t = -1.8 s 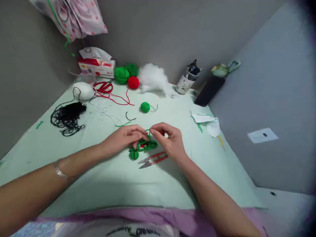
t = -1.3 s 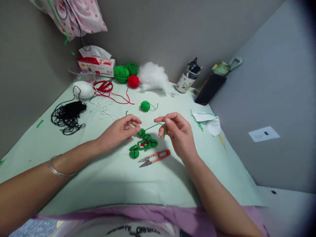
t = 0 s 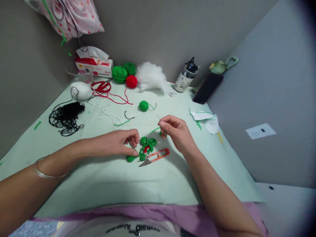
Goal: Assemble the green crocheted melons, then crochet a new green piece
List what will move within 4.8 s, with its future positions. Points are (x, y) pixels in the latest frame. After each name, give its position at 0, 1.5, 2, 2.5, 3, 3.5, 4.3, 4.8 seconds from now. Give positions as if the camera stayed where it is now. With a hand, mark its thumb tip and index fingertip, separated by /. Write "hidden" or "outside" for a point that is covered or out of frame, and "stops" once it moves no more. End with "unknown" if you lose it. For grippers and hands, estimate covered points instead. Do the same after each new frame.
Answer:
green crocheted melon cluster with red toothy mouth: (144, 149) (138, 135) (143, 141) (140, 138) (142, 138) (142, 135) stops
small green crocheted melon with yarn tail: (162, 134) hidden hidden (163, 136) (161, 141) (150, 146) (153, 145) (153, 145)
thin metal yarn needle: (159, 118) hidden hidden hidden hidden (148, 132) stops
left hand: (138, 153)/(137, 146) (139, 127)/(136, 126) (144, 133)/(141, 139) (143, 133)/(141, 139) (144, 135)/(141, 134) stops
right hand: (159, 122)/(160, 125) (143, 151)/(143, 153) (150, 150)/(152, 152) (169, 120)/(170, 123) (162, 124)/(164, 125) (149, 132)/(150, 132) (153, 126)/(152, 129) (150, 128)/(150, 130)

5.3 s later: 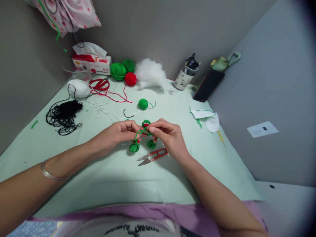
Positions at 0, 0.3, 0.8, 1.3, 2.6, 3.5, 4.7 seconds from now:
small green crocheted melon with yarn tail: (152, 144) (152, 144) (152, 144) (153, 142) (155, 145) (155, 145) (149, 124)
left hand: (141, 135)/(139, 135) (143, 135)/(138, 136) (143, 135)/(141, 135) (142, 133)/(141, 136) (143, 128)/(144, 138) (144, 135)/(141, 138) (143, 135)/(137, 135)
right hand: (148, 128)/(147, 129) (147, 129)/(147, 129) (148, 128)/(147, 130) (148, 129)/(148, 130) (158, 125)/(157, 129) (159, 124)/(158, 128) (160, 122)/(161, 125)

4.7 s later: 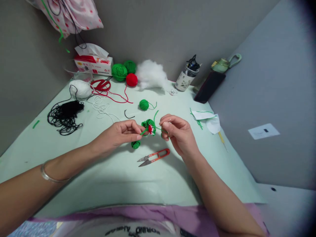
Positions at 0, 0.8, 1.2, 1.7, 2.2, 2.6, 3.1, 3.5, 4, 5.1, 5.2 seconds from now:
green crocheted melon cluster with red toothy mouth: (145, 132) (143, 132) (143, 133) (141, 136) (141, 138) (140, 139) (138, 131) (134, 120) (135, 158) (149, 139) (147, 138)
small green crocheted melon with yarn tail: (151, 124) (149, 124) (150, 125) (146, 125) (147, 130) hidden hidden hidden hidden (143, 127) (141, 124)
thin metal yarn needle: hidden (147, 131) (145, 133) hidden hidden hidden hidden (150, 127) (160, 119) (165, 112) (164, 112)
left hand: (144, 136)/(138, 136) (144, 137)/(140, 136) (144, 137)/(140, 137) (143, 136)/(141, 137) (146, 133)/(144, 137) (147, 141)/(144, 141) (145, 132)/(140, 129) (138, 123)/(140, 120) (149, 151)/(146, 156) (145, 132)/(148, 125) (142, 126)/(146, 125)
right hand: (161, 123)/(162, 126) (150, 129)/(149, 130) (149, 134)/(144, 134) (149, 133)/(143, 136) (150, 128)/(150, 132) (144, 138)/(147, 141) (142, 137)/(143, 142) (155, 130)/(157, 138) (164, 125)/(172, 134) (167, 116)/(165, 113) (164, 119)/(161, 115)

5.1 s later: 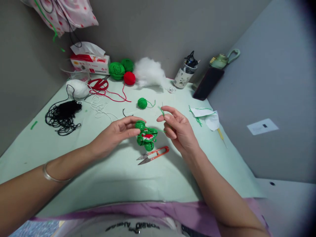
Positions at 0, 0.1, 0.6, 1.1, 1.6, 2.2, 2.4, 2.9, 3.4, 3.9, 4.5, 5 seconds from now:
green crocheted melon cluster with red toothy mouth: (147, 138) (145, 136) (145, 136) (142, 138) (142, 138) (137, 143) (135, 143) (131, 149) (128, 143) stops
small green crocheted melon with yarn tail: (140, 126) (138, 122) (138, 121) (138, 122) (138, 123) (139, 125) (139, 125) (139, 133) (137, 125) (138, 129) (138, 131) (140, 129)
thin metal yarn needle: (162, 109) (161, 109) (149, 124) (148, 126) (148, 127) (146, 129) (145, 129) (144, 134) (144, 129) (145, 132) (145, 133) (148, 131)
left hand: (142, 130)/(146, 123) (140, 124)/(144, 123) (138, 120)/(144, 125) (137, 120)/(144, 125) (138, 121)/(145, 126) (139, 122)/(143, 123) (139, 121)/(142, 125) (141, 128)/(140, 133) (136, 121)/(143, 121) (140, 124)/(143, 127) (141, 124)/(142, 131) (140, 124)/(145, 129)
right hand: (164, 114)/(162, 111) (162, 116)/(159, 112) (155, 126)/(149, 125) (156, 127)/(150, 129) (155, 128)/(149, 130) (148, 129)/(146, 131) (151, 130)/(144, 128) (150, 134)/(144, 136) (153, 131)/(145, 129) (154, 133)/(145, 132) (155, 134)/(145, 134) (152, 132)/(149, 133)

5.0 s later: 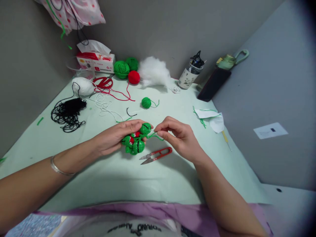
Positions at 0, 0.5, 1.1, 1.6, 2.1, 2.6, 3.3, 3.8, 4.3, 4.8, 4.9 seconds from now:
green crocheted melon cluster with red toothy mouth: (134, 142) (136, 142) (140, 144) (137, 148) (136, 146) (135, 145) (139, 140) (138, 139) (139, 138) (145, 143) (145, 144)
small green crocheted melon with yarn tail: (146, 129) (145, 129) (146, 130) (148, 136) (147, 134) (145, 133) (146, 127) (145, 127) (145, 127) (145, 130) (145, 130)
thin metal yarn needle: (153, 131) (151, 128) (150, 126) (152, 131) (176, 110) (173, 114) (155, 126) (154, 128) (153, 130) (151, 132) (151, 132)
left hand: (145, 124)/(151, 129) (145, 125)/(150, 126) (149, 131)/(151, 127) (151, 136)/(151, 135) (150, 134)/(151, 132) (149, 132)/(148, 132) (148, 125)/(150, 126) (145, 123)/(151, 123) (147, 127)/(150, 122) (147, 134)/(149, 125) (147, 134)/(149, 126)
right hand: (157, 132)/(154, 134) (151, 130)/(152, 131) (155, 129)/(149, 128) (156, 132)/(154, 136) (176, 115)/(175, 115) (174, 119)/(173, 122) (160, 128)/(157, 130) (162, 131)/(157, 134) (161, 133)/(156, 137) (152, 134)/(150, 135) (153, 133)/(150, 134)

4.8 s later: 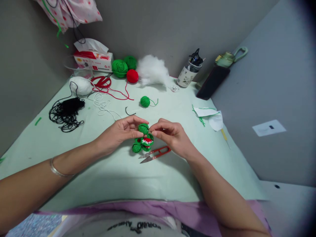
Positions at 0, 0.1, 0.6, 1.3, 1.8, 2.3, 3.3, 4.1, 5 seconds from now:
green crocheted melon cluster with red toothy mouth: (143, 142) (143, 143) (144, 144) (142, 143) (139, 146) (141, 148) (139, 138) (137, 139) (136, 138)
small green crocheted melon with yarn tail: (143, 129) (143, 129) (143, 130) (142, 130) (143, 134) (148, 141) (143, 126) (143, 131) (143, 132)
thin metal yarn needle: (149, 131) (149, 131) (149, 132) (148, 130) (146, 129) (156, 122) (151, 128) (148, 133) (149, 130)
left hand: (146, 133)/(147, 124) (145, 133)/(147, 124) (145, 132)/(146, 125) (146, 132)/(145, 126) (148, 137)/(146, 133) (151, 144)/(153, 141) (145, 128)/(147, 123) (145, 135)/(142, 127) (147, 136)/(146, 127)
right hand: (150, 132)/(149, 134) (151, 132)/(148, 133) (152, 132)/(148, 131) (147, 130)/(149, 131) (149, 133)/(147, 134) (157, 122)/(160, 127) (157, 130)/(154, 133) (149, 133)/(148, 136) (149, 130)/(152, 130)

